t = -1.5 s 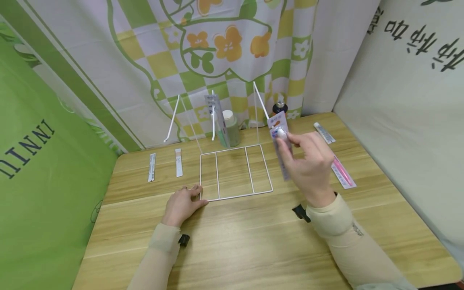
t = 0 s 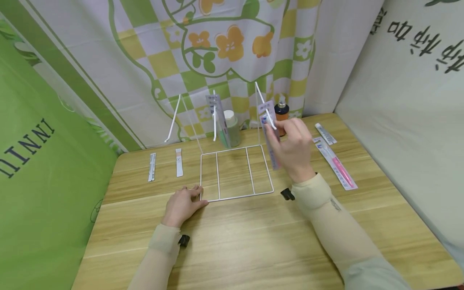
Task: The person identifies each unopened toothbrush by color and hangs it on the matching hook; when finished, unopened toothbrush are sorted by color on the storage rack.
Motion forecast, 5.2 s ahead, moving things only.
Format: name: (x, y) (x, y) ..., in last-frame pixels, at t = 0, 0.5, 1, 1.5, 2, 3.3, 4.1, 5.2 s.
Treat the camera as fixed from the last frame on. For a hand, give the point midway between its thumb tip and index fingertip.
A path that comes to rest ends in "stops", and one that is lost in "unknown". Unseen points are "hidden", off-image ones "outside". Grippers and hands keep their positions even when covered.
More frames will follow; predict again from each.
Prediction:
packaged pink toothbrush: (270, 135) (266, 127) (262, 120) (261, 116) (261, 117) (259, 113) stops
right hand: (274, 125) (269, 118) (266, 111) (265, 108) (265, 108) (302, 130) (327, 140) (327, 147)

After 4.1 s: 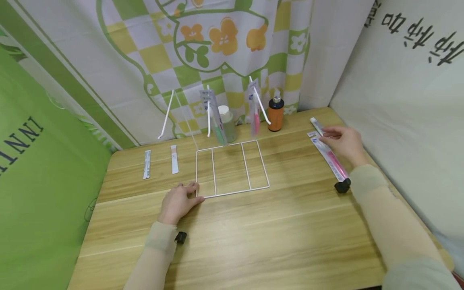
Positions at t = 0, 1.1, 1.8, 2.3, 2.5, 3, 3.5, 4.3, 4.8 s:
packaged pink toothbrush: (328, 156) (328, 155) (328, 153) (326, 149) (325, 146) (317, 135) (308, 130) (293, 136) (286, 142)
right hand: (322, 135) (322, 142) (322, 140) (321, 136) (321, 133) (318, 124) (311, 121) (297, 128) (290, 135)

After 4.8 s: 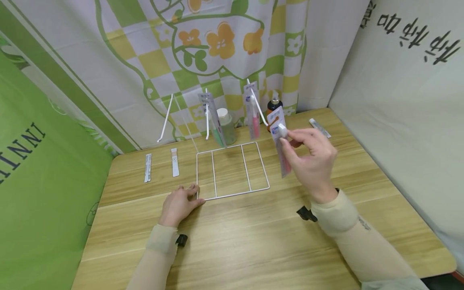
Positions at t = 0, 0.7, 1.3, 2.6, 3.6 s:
packaged pink toothbrush: (280, 143) (274, 146) (270, 141) (260, 122) (256, 117)
right hand: (288, 136) (281, 139) (276, 133) (265, 115) (262, 111)

